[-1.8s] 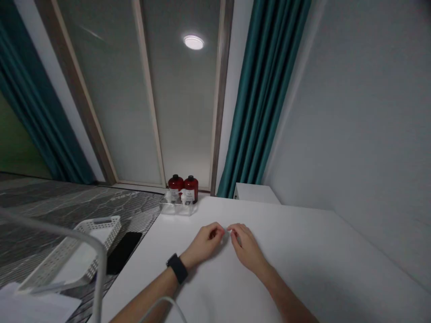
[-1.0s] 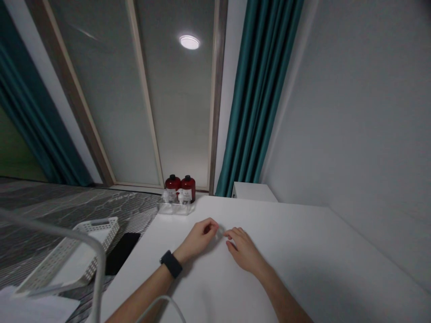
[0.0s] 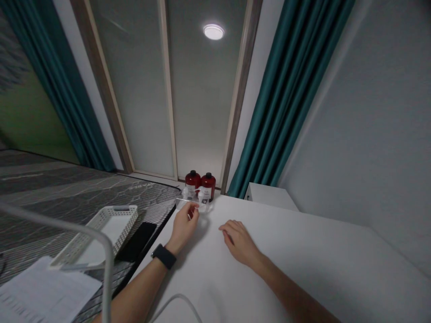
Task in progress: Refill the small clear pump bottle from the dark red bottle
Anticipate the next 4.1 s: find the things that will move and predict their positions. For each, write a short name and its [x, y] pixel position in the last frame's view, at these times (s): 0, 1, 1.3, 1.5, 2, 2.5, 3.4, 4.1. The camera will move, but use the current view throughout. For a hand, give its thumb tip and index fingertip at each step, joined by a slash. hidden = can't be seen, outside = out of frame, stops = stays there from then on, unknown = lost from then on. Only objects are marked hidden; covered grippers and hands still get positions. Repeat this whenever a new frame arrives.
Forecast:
small clear square bottle: [204, 205] [207, 210] [224, 235] [233, 248] [237, 250] [235, 251] [239, 254] [240, 252]
white pump head with tube: [203, 193] [207, 199] [224, 221] [233, 234] [237, 237] [236, 238] [243, 242] [243, 240]
left hand: [197, 210]/[199, 209] [200, 211]/[200, 205] [220, 228]/[225, 220] [232, 240]/[238, 233] [235, 242]/[239, 242] [233, 252]/[232, 238] [238, 259]/[237, 241] [238, 259]/[237, 241]
right hand: [226, 233]/[218, 234] [211, 217]/[212, 206] [232, 246]/[229, 228] [243, 261]/[238, 241] [242, 265]/[242, 247] [242, 266]/[242, 246] [239, 253]/[244, 223] [241, 248]/[251, 219]

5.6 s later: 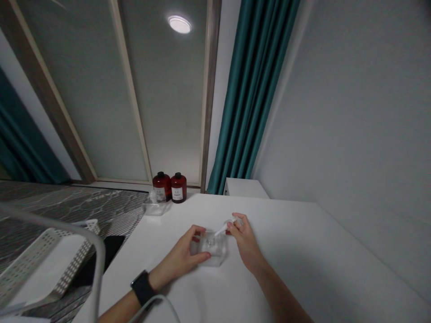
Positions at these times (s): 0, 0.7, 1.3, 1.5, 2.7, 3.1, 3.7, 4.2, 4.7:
small clear square bottle: [212, 248] [208, 245] [212, 232] [212, 233] [193, 227] [191, 227] [194, 227] [199, 213] [199, 213]
white pump head with tube: [230, 224] [227, 234] [231, 229] [236, 228] [227, 245] [227, 245] [227, 245] [227, 245] hidden
dark red bottle with white label: [178, 188] [178, 188] [178, 188] [178, 188] [178, 188] [178, 189] [192, 195] [222, 202] [205, 244]
black bottle cap: [178, 174] [178, 174] [178, 174] [178, 174] [178, 174] [178, 175] [193, 181] [227, 186] [207, 231]
left hand: [207, 254]/[207, 235] [201, 253]/[203, 229] [205, 240]/[204, 218] [204, 240]/[203, 219] [194, 241]/[194, 222] [195, 245]/[194, 224] [194, 241]/[195, 221] [193, 224]/[190, 206] [193, 236]/[204, 223]
right hand: [228, 222]/[232, 216] [227, 232]/[233, 233] [229, 231]/[231, 228] [235, 230]/[238, 232] [204, 197]/[202, 196] [175, 186]/[178, 174] [189, 193]/[193, 181] [221, 196]/[230, 179] [202, 257]/[215, 217]

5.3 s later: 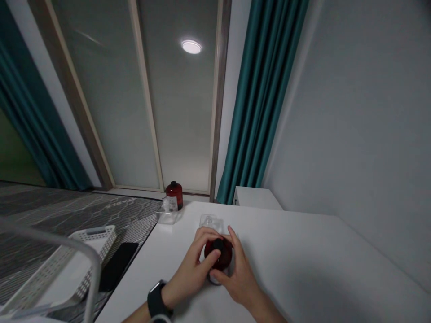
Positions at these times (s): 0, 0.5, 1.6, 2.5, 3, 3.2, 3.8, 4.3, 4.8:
black bottle cap: [218, 244] [225, 242] [225, 241] [226, 240] [225, 240] [225, 240] [226, 239] [245, 230] [250, 238]
right hand: [213, 270]/[226, 229] [219, 264]/[229, 228] [233, 266]/[232, 239] [234, 261]/[232, 238] [234, 259]/[228, 240] [233, 259]/[228, 237] [226, 246]/[227, 231] [247, 235]/[244, 228] [252, 243]/[246, 237]

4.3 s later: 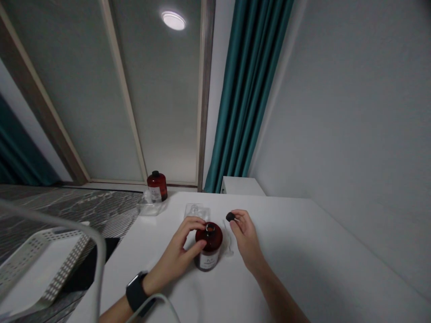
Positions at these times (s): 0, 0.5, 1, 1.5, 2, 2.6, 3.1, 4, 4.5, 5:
small clear square bottle: [197, 212] [197, 212] [197, 212] [197, 212] [197, 212] [197, 212] [192, 221] [186, 231] [192, 243] [191, 248]
dark red bottle with white label: [208, 247] [208, 246] [209, 247] [208, 246] [208, 247] [211, 243] [212, 240] [220, 238] [225, 243] [228, 248]
black bottle cap: [230, 216] [235, 224] [235, 225] [235, 226] [235, 226] [235, 226] [235, 226] hidden hidden hidden
left hand: [202, 239]/[206, 230] [201, 239]/[206, 230] [201, 239]/[206, 230] [203, 240]/[206, 230] [183, 218]/[185, 211] [194, 222]/[191, 200] [193, 227]/[190, 211] [198, 240]/[192, 214] [208, 261]/[204, 225] [210, 270]/[208, 230]
right hand: [232, 221]/[230, 215] [237, 228]/[231, 223] [235, 222]/[233, 210] [222, 248]/[220, 223] [203, 252]/[217, 216] [217, 241]/[215, 219] [209, 242]/[217, 219] [212, 241]/[223, 215] [226, 256]/[214, 226] [232, 263]/[212, 238]

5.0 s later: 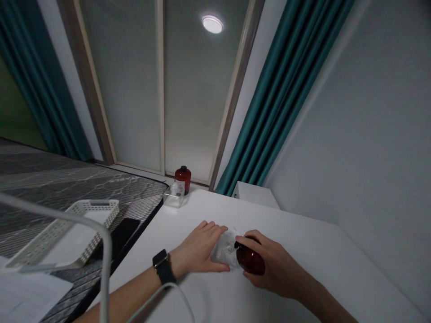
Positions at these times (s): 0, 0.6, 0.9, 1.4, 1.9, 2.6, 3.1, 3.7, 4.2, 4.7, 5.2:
left hand: [228, 274]/[228, 233] [229, 276]/[230, 235] [229, 276]/[229, 237] [229, 276]/[227, 240] [227, 275]/[223, 243] [224, 276]/[222, 243] stops
right hand: [253, 273]/[234, 243] [254, 271]/[234, 247] [254, 270]/[234, 246] [254, 272]/[231, 246] [251, 269]/[229, 247] [249, 270]/[229, 247] [249, 269]/[228, 246] [247, 269]/[227, 246] stops

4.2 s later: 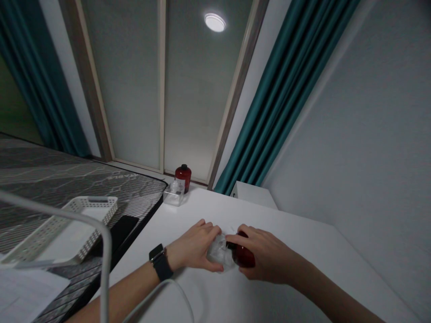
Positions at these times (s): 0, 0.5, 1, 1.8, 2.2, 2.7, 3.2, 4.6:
left hand: [222, 272]/[219, 242] [220, 272]/[218, 242] [221, 272]/[218, 243] [220, 273]/[217, 242] [219, 272]/[216, 243] [222, 261]/[218, 241] [224, 255]/[221, 240] [222, 275]/[227, 241]
right hand: [246, 267]/[225, 243] [245, 268]/[225, 244] [245, 268]/[224, 244] [245, 268]/[224, 243] [245, 269]/[224, 244] [242, 268]/[222, 241] [242, 263]/[221, 234] [246, 265]/[225, 237]

